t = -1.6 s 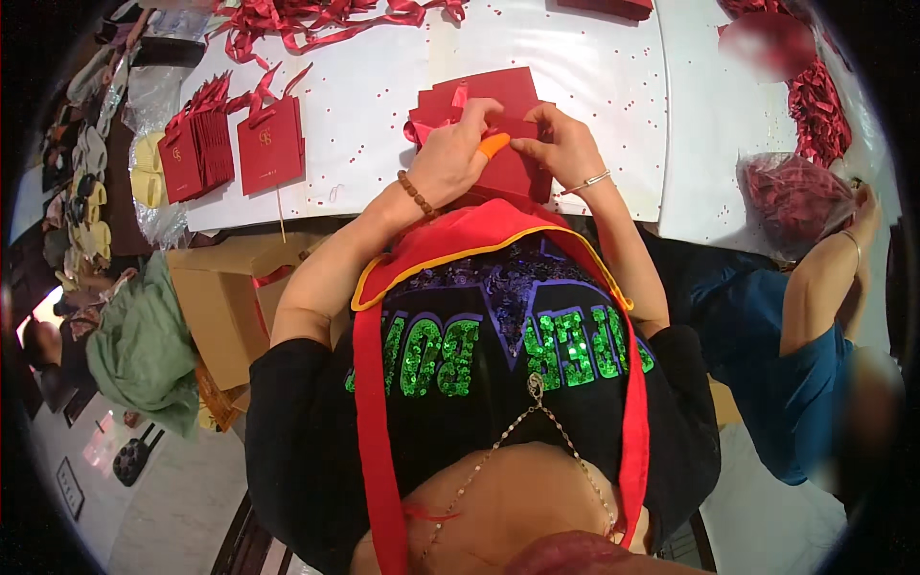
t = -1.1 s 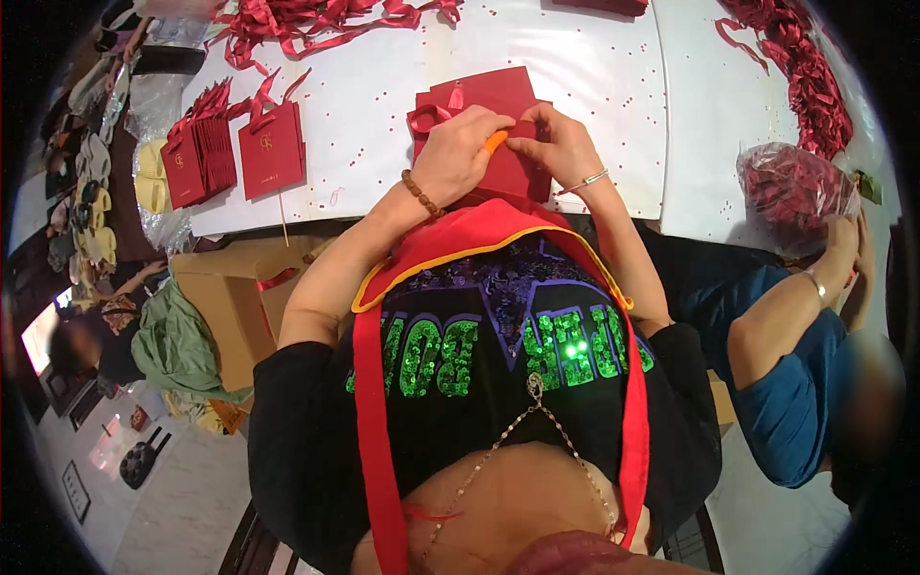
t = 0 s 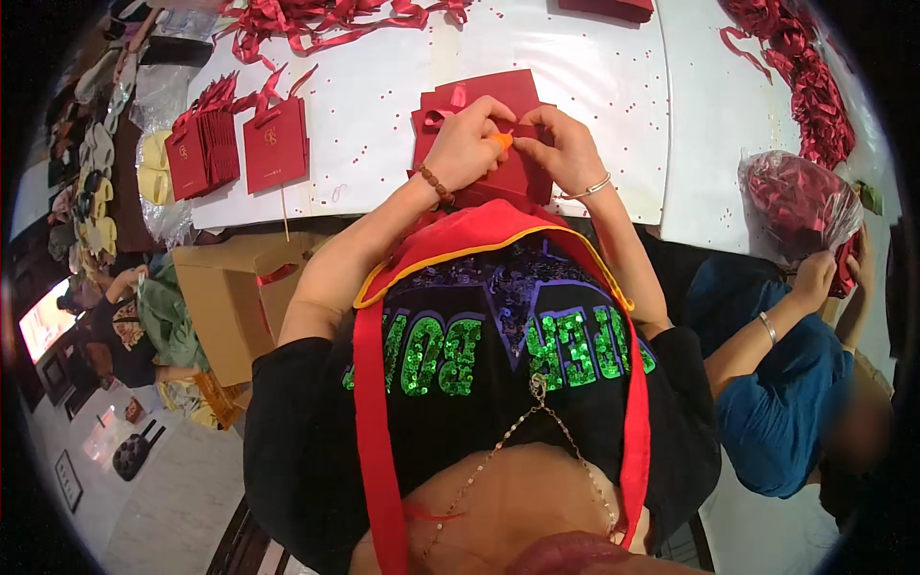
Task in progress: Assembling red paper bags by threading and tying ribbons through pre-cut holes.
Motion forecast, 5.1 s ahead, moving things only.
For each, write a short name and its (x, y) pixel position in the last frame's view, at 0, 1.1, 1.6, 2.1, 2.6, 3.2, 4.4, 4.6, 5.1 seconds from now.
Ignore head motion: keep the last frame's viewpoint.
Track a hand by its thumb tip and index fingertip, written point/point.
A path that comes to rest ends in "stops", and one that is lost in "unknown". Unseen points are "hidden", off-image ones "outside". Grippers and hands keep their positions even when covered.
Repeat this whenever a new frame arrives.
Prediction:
left hand: (504, 137)/(509, 121) (502, 133)/(509, 117) (502, 133)/(508, 123) (496, 127)/(503, 112) (490, 123)/(493, 119) (488, 133)/(493, 109) (499, 136)/(507, 120) (496, 132)/(503, 119) (488, 137)/(497, 119)
right hand: (518, 144)/(523, 126) (521, 140)/(524, 132) (520, 143)/(519, 129) (517, 142)/(515, 124) (513, 134)/(511, 120) (514, 140)/(511, 123) stops

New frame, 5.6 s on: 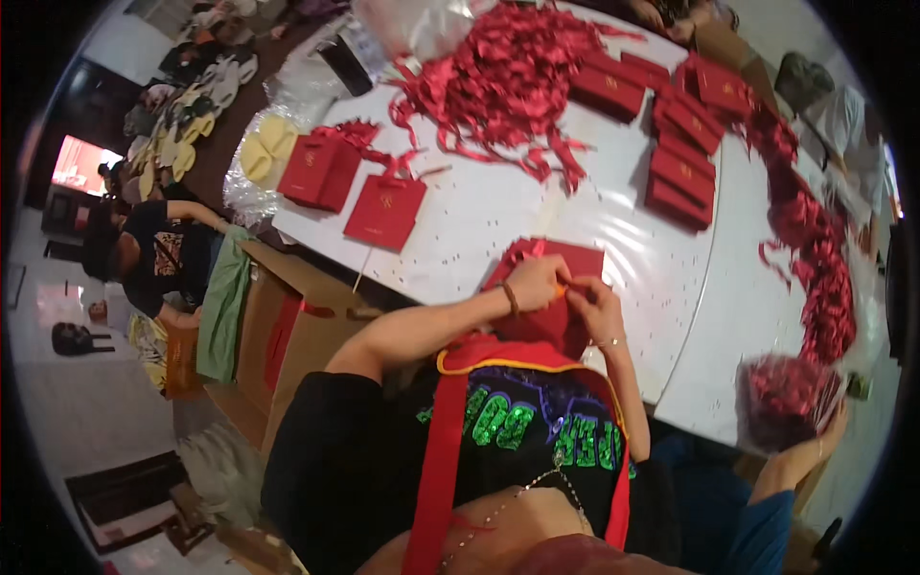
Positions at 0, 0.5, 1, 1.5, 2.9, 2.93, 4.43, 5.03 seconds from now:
red paper bag with gold logo: (542, 299) (536, 296) (536, 301) (531, 301) (528, 304) (528, 304) (527, 301) (520, 306)

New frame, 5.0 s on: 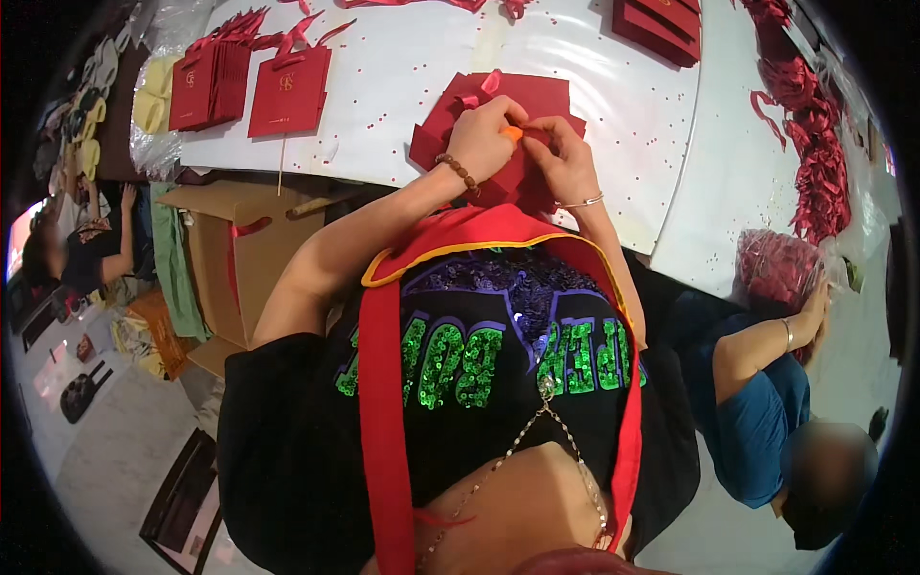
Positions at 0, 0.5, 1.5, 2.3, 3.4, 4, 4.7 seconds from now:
red satin ribbon: (480, 93) (471, 95) (451, 98) (451, 98) (451, 98) (451, 98) (427, 65)
thin wooden skewer: (280, 165) (280, 165) (295, 152) (510, 135) (478, 147) (368, 92) hidden
left hand: (513, 129)/(520, 121) (495, 99)/(496, 81) (313, 169)/(305, 150) (468, 151)/(476, 137) (442, 166)/(455, 152) (401, 93)/(396, 98) (359, 6)/outside
right hand: (529, 140)/(533, 127) (537, 135)/(536, 123) (548, 133)/(546, 124) (529, 138)/(536, 122) stops

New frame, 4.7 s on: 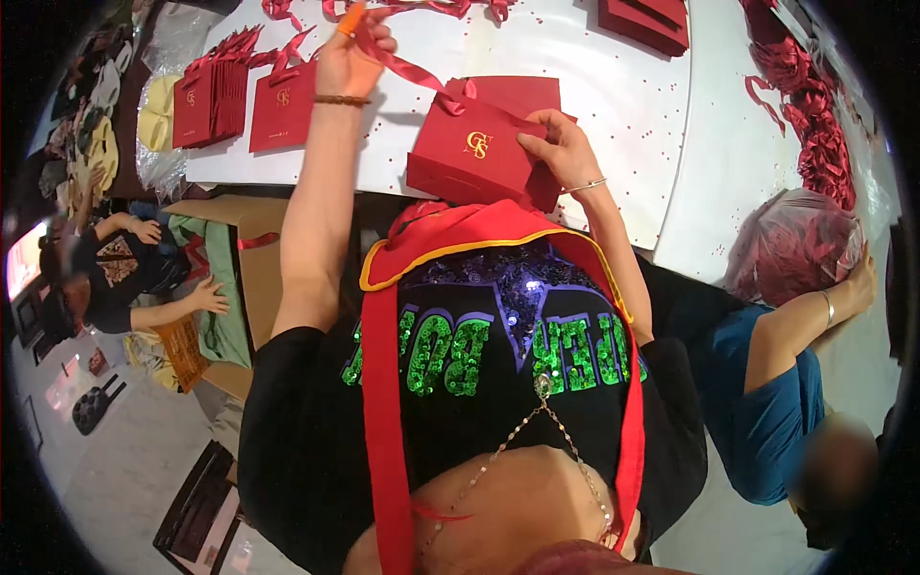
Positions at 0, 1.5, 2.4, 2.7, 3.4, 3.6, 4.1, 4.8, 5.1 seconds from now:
red paper bag with gold logo: (480, 152) (487, 154) (488, 157) (488, 158) (475, 166) (468, 168) (472, 157) stops
red satin ribbon: (411, 72) (446, 106) (452, 109) (449, 108) (461, 167) (448, 172) (477, 146) (469, 160) (471, 162)
left hand: (348, 20)/(368, 3) (502, 130)/(512, 112) (506, 136)/(507, 110) (501, 139)/(503, 115) (488, 124)/(478, 120) (487, 135)/(478, 136) (478, 63)/(491, 55) (408, 158)/(441, 143) (426, 151)/(449, 149)
right hand: (520, 138)/(523, 124) (522, 136)/(523, 122) (518, 151)/(526, 135) (518, 153)/(524, 137) (509, 160)/(511, 142) (502, 160)/(502, 145) (516, 156)/(519, 140) stops

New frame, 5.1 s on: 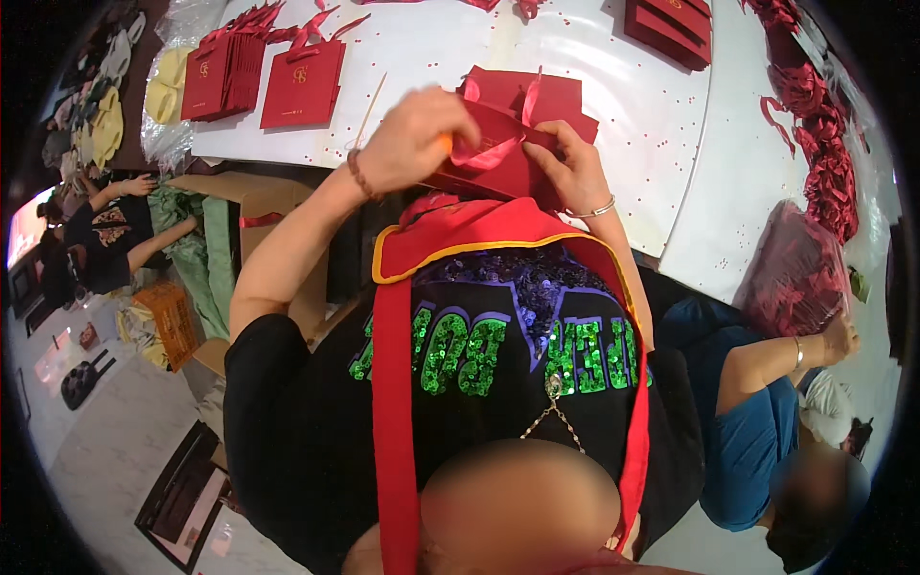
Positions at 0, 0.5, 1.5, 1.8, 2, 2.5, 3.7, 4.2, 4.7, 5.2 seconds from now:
red paper bag with gold logo: (490, 148) (485, 145) (487, 142) (497, 116) (539, 140) (524, 130) (517, 139) stops
red satin ribbon: (489, 154) (478, 154) (505, 119) (536, 86) (545, 40) (520, 60) stops
red satin ribbon: hidden hidden hidden hidden hidden hidden (421, 41) (421, 45) (425, 61) (424, 70)
left hand: (446, 138)/(469, 138) (525, 91)/(517, 95) outside (506, 86)/(522, 82) (510, 79)/(516, 65) (498, 97)/(486, 66) (432, 57)/(436, 50) (446, 67)/(437, 66) (504, 101)/(500, 94) (505, 101)/(502, 95)
right hand: (530, 149)/(536, 132) (527, 146)/(532, 126) (533, 152)/(545, 124) (541, 113)/(557, 86) (587, 89)/(594, 77) (536, 104)/(547, 82) (529, 109)/(550, 99) (527, 112)/(543, 100) (531, 115)/(539, 102) (526, 111)/(527, 91)

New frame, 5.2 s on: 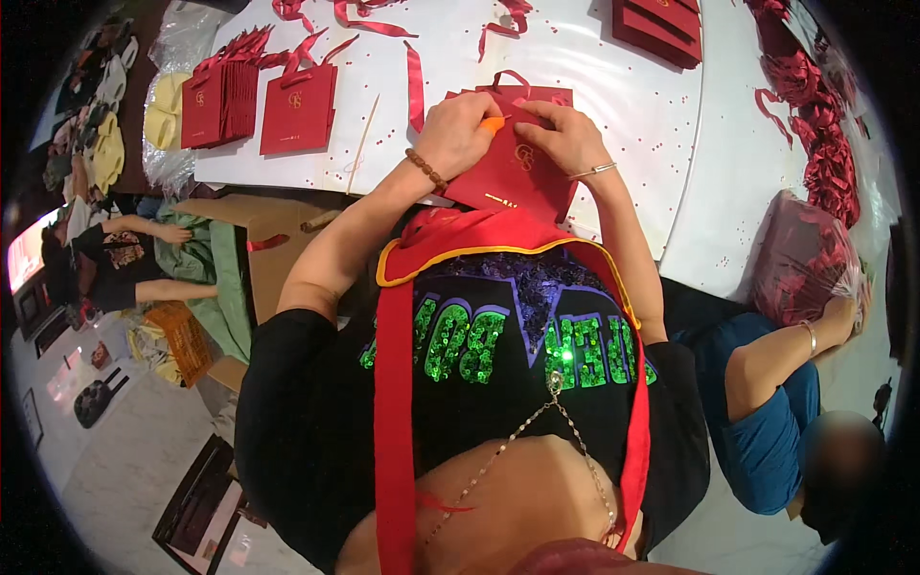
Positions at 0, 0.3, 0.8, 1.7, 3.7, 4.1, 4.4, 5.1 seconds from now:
red satin ribbon: (415, 93) (419, 92) (418, 93) (420, 88) (410, 99) (472, 161) (477, 157) (528, 100)
left hand: (497, 120)/(494, 113) (500, 121)/(500, 113) (494, 126)/(499, 117) (510, 125)/(507, 112) (326, 64)/(337, 57) (509, 114)/(534, 106) (511, 115)/(529, 112) (539, 142)/(541, 134)
right hand: (518, 128)/(519, 106) (520, 129)/(519, 106) (518, 131)/(516, 111) (517, 134)/(519, 114) (513, 133)/(519, 113) (527, 139)/(535, 119) (552, 151)/(561, 127) (560, 163)/(571, 141)

